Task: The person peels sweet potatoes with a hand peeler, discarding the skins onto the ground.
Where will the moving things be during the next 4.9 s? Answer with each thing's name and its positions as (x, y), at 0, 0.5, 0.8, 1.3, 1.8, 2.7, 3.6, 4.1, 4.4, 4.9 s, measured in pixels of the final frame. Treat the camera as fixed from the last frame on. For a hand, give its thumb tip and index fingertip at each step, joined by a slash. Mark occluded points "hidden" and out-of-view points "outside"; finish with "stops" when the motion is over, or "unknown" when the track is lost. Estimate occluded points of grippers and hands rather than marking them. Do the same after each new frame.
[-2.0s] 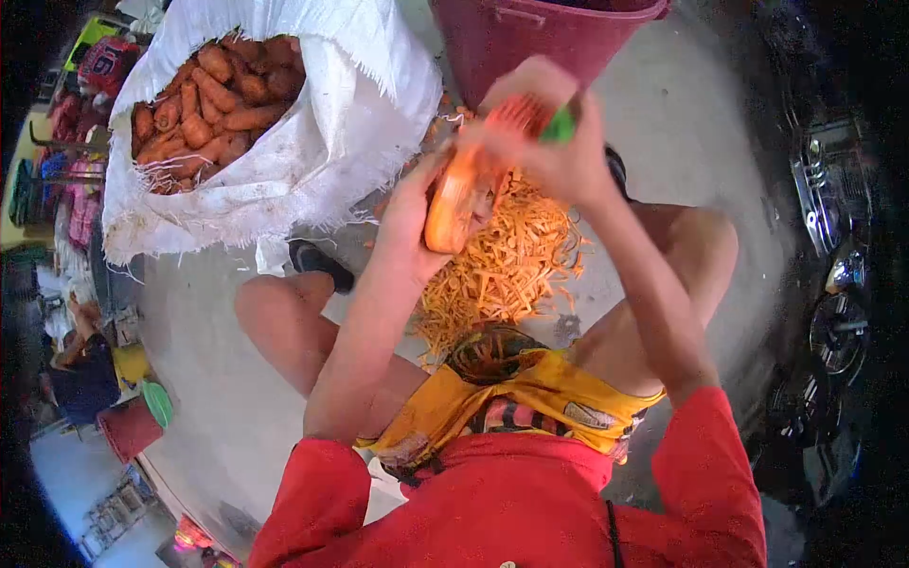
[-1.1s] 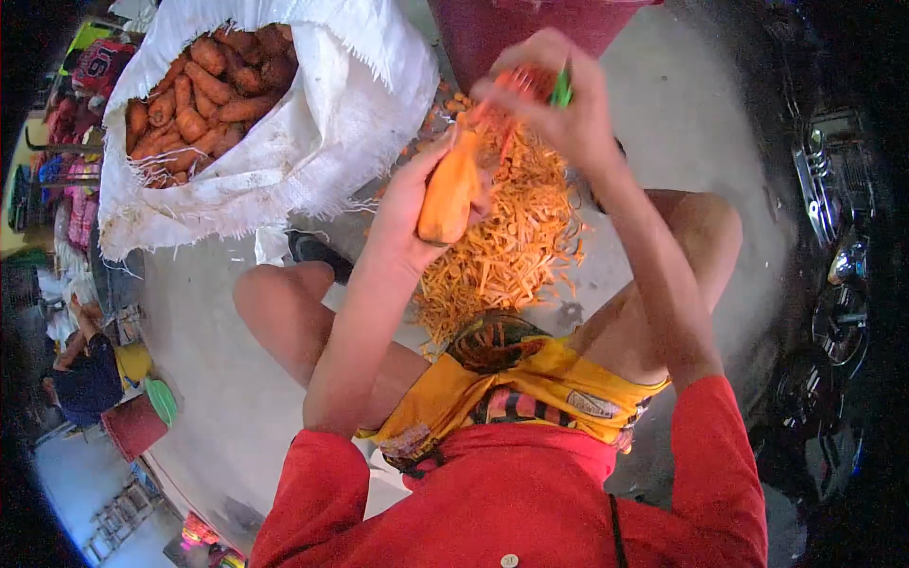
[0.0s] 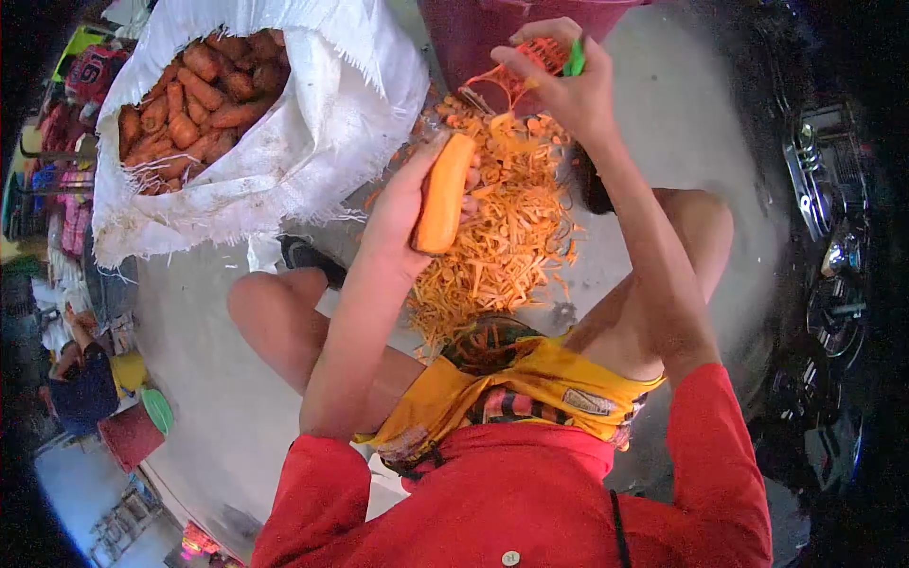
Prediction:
orange carrot: (443, 195) (438, 193) (452, 197) (400, 130) (454, 153) (457, 157) (451, 152) (486, 196) (532, 0) hidden
orange-red hand peeler: (517, 71) (483, 148) (524, 75) (536, 133) (501, 201) (503, 215) (499, 212) (555, 192) (548, 208) (545, 213)
green-handled knife: (575, 54) (540, 130) (582, 49) (530, 114) (475, 157) (475, 160) (493, 151) (539, 143) (515, 162) (524, 176)
left hand: (440, 134)/(465, 145) (435, 140)/(460, 136) (454, 156)/(480, 174) (392, 136)/(404, 123) (487, 180)/(476, 173) (484, 185)/(471, 182) (476, 161)/(453, 154) (489, 191)/(472, 176) outside/(509, 15) (208, 78)/(217, 74)
right hand: (500, 65)/(519, 47) (462, 155)/(463, 121) (515, 54)/(533, 45) (515, 134)/(525, 112) (494, 168)/(491, 142) (491, 172)/(503, 157) (479, 171)/(490, 153) (541, 175)/(559, 154) (524, 192)/(538, 169) (551, 192)/(544, 181)

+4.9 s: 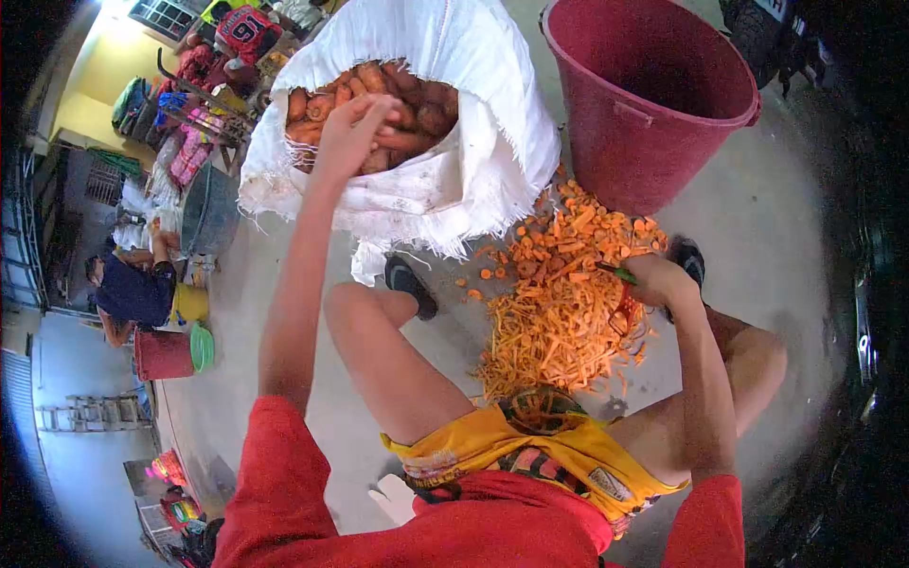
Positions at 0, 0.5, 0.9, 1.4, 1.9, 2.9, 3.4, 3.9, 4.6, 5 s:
orange carrot: hidden hidden (393, 104) (566, 219) (552, 235) (573, 249) (577, 264) (567, 259) (570, 266) (573, 251)
orange-red hand peeler: (626, 308) (630, 304) (627, 271) (590, 274) (611, 244) (608, 233) (641, 186) (616, 212) (637, 189) (640, 192)
green-handled knife: (618, 271) (610, 276) (627, 232) (606, 228) (621, 204) (675, 215) (709, 177) (690, 201) (702, 178) (713, 186)
left hand: (391, 104)/(397, 102) (374, 97)/(349, 100) (381, 96)/(385, 84) (587, 233)/(569, 203) (560, 251)/(549, 219) (570, 306)/(570, 196) (557, 316)/(583, 208) (555, 310)/(562, 192) (559, 328)/(575, 206) (565, 317)/(580, 196)
right hand: (636, 291)/(633, 280) (628, 291)/(618, 275) (631, 247)/(639, 236) (593, 242)/(597, 222) (621, 219)/(625, 213) (598, 219)/(613, 195) (637, 170)/(650, 160) (612, 198)/(622, 177) (630, 176)/(643, 161) (630, 185)/(645, 169)

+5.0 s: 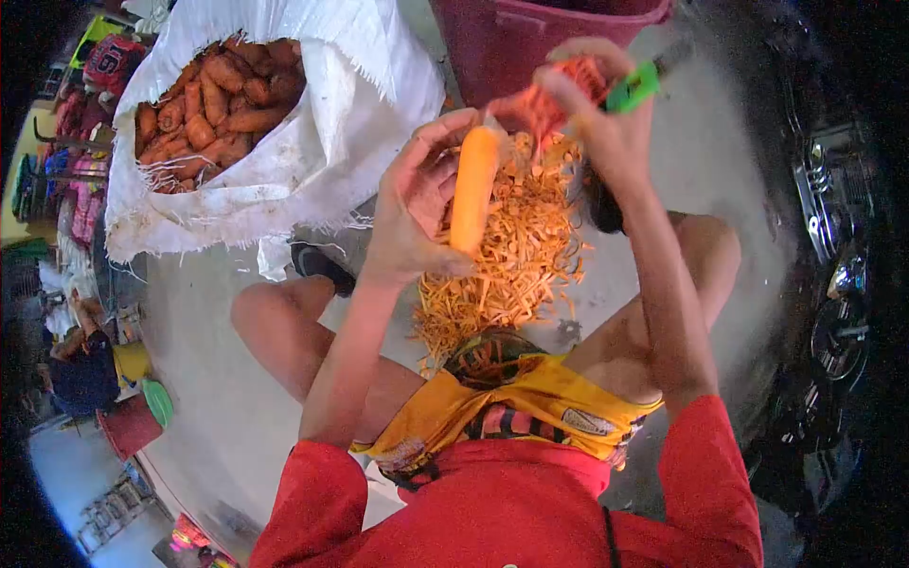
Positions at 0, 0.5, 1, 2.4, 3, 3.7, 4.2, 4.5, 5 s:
orange carrot: (473, 192) (478, 212) (469, 187) (473, 212) (478, 210) (446, 169) (471, 192) (485, 210) (487, 210)
orange-red hand peeler: (545, 99) (530, 114) (534, 132) (523, 125) (534, 137) (539, 106) (519, 141) (530, 152) (528, 159)
green-handled knife: (643, 80) (620, 84) (640, 93) (619, 93) (629, 103) (625, 74) (628, 92) (619, 84) (592, 85)
left hand: (482, 280)/(468, 121) (479, 297)/(466, 132) (478, 269)/(454, 123) (464, 286)/(458, 134) (469, 296)/(466, 135) (456, 161)/(466, 137) (460, 183)/(487, 205) (483, 211)/(501, 232) (505, 246)/(504, 235)
right hand: (531, 94)/(547, 72) (513, 109)/(531, 85) (515, 110)/(535, 81) (511, 106)/(524, 68) (511, 125)/(529, 88) (536, 81)/(549, 72) (518, 103)/(534, 77) (516, 117)/(527, 83) (507, 138)/(519, 110)

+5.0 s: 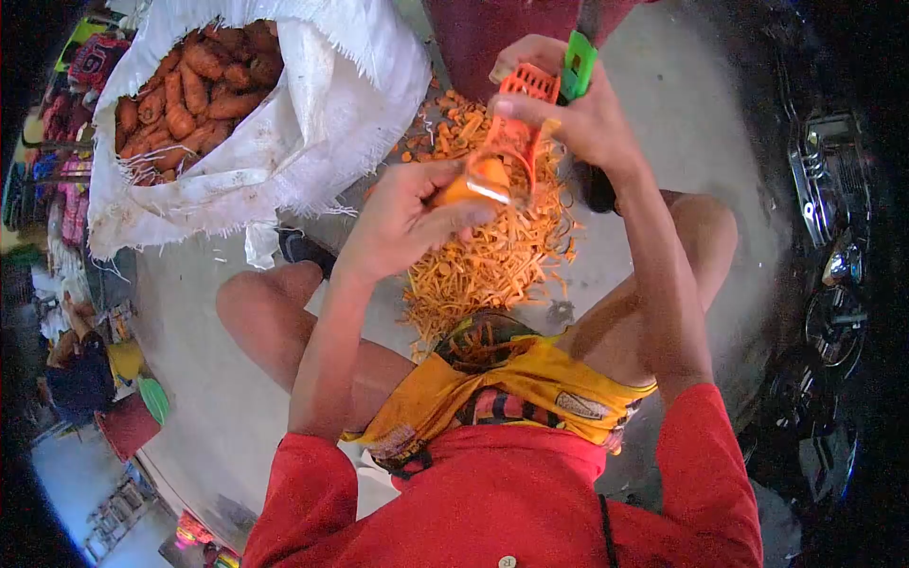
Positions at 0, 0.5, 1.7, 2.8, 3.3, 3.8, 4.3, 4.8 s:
orange carrot: (472, 186) (417, 132) outside hidden hidden hidden hidden hidden
thick tapered orange carrot: hidden hidden hidden (209, 59) (477, 158) (467, 162) (481, 211) (451, 183)
orange-red hand peeler: (514, 131) (511, 150) (556, 193) (557, 207) (549, 169) (508, 204) (560, 166) (504, 216)
green-handled knife: (581, 54) (516, 108) (521, 137) (527, 142) (545, 113) (494, 157) (559, 122) (485, 165)
left hand: (492, 223)/(491, 212) (434, 151)/(401, 122) unknown
right hand: (491, 109)/(503, 81) (489, 145)/(503, 123) (537, 172)/(548, 142) (544, 184)/(551, 146) (544, 150)/(555, 122) (509, 177)/(501, 151) (566, 134)/(571, 124) (503, 179)/(494, 157)

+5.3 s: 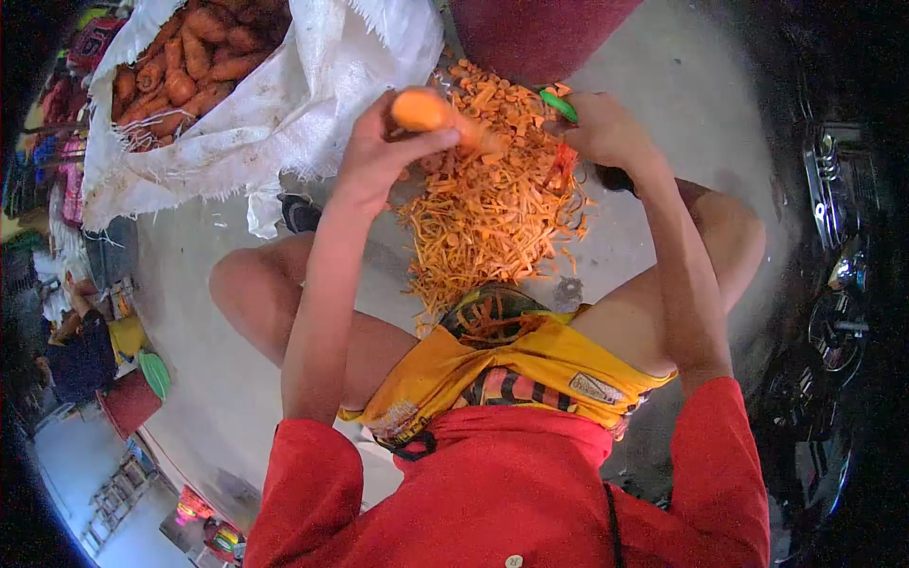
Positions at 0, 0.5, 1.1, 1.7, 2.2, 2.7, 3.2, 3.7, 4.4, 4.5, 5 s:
thick tapered orange carrot: (440, 121) (446, 134) (468, 122) (471, 175) (466, 176) (466, 163) (453, 161) (466, 162) (463, 166) (455, 160) (465, 171)
orange-red hand peeler: (562, 165) (536, 177) (539, 168) (499, 137) (516, 107) (544, 60) (483, 144) (549, 56) (538, 65) (501, 122) (540, 69)
green-handled knife: (552, 101) (528, 107) (527, 104) (571, 102) (578, 81) (618, 41) (557, 126) (617, 40) (600, 45) (571, 96) (602, 49)
left hand: (454, 136)/(434, 96) (429, 100)/(460, 110) (483, 139)/(464, 112) (457, 110)/(485, 102) (452, 121)/(475, 110) (459, 113)/(486, 107) (442, 107)/(466, 101) (449, 115)/(485, 110) (456, 117)/(480, 111) (452, 110)/(482, 104) (459, 124)/(482, 124)
right hand: (555, 126)/(572, 117) (521, 136)/(537, 122) (516, 135)/(532, 120) (495, 123)/(508, 80) (501, 114)/(508, 86) (532, 44)/(542, 29) (481, 130)/(492, 97) (533, 47)/(547, 33) (530, 45)/(542, 29) (490, 102)/(501, 75) (516, 69)/(530, 47)

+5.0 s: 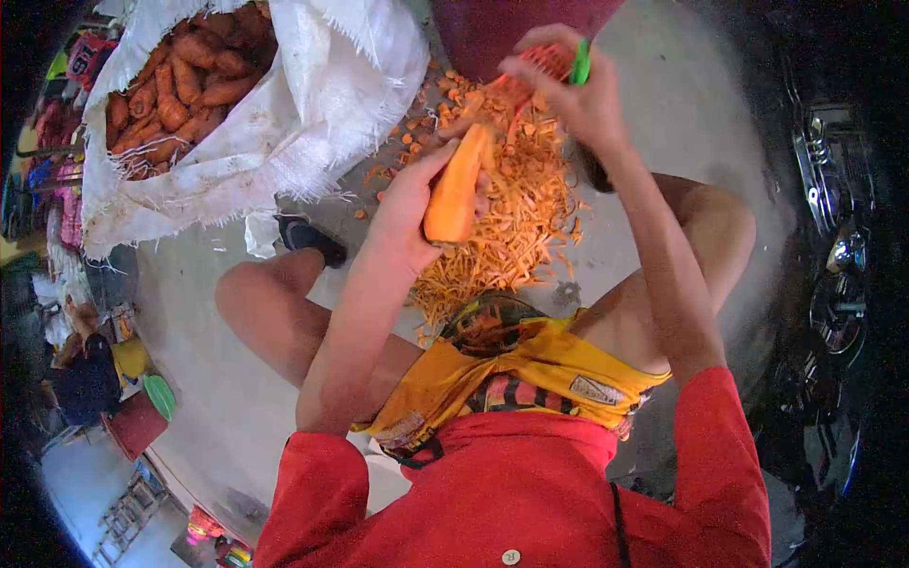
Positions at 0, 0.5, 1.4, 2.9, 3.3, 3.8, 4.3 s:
orange-red hand peeler: (523, 82) (512, 121) (519, 86) (537, 68) (519, 97) (501, 128) (484, 164)
green-handled knife: (582, 58) (584, 82) (586, 52) (605, 35) (586, 67) (563, 104) (557, 150)
left hand: (447, 142)/(470, 140) (453, 134)/(483, 134) (442, 134)/(476, 131) (450, 134)/(470, 122) (452, 134)/(476, 127) (448, 147)/(475, 143) (423, 129)/(454, 118)
right hand: (499, 85)/(512, 62) (489, 110)/(501, 77) (504, 76)/(515, 53) (516, 53)/(531, 35) (500, 88)/(514, 62) (485, 137)/(492, 108) (469, 167)/(478, 118)

